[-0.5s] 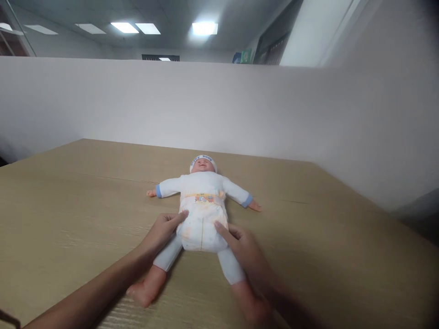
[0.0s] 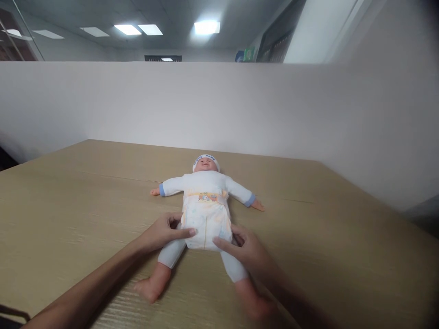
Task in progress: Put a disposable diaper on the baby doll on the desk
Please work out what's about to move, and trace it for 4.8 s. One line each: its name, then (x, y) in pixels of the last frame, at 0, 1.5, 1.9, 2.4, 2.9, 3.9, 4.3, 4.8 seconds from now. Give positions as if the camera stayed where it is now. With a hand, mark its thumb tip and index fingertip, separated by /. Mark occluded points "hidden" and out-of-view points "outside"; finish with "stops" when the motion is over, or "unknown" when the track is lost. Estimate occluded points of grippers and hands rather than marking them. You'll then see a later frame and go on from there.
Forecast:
left hand: (196, 232)/(198, 230) (193, 253)/(202, 222) (195, 248)/(196, 236) (197, 257)/(200, 224) (199, 247)/(201, 233) (199, 235)/(198, 235) (200, 235)/(199, 231) (202, 236)/(198, 238)
right hand: (212, 237)/(211, 231) (219, 251)/(220, 239) (217, 247)/(216, 241) (212, 257)/(214, 241) (211, 245)/(208, 236) (213, 233)/(213, 238) (213, 237)/(217, 244) (211, 238)/(212, 239)

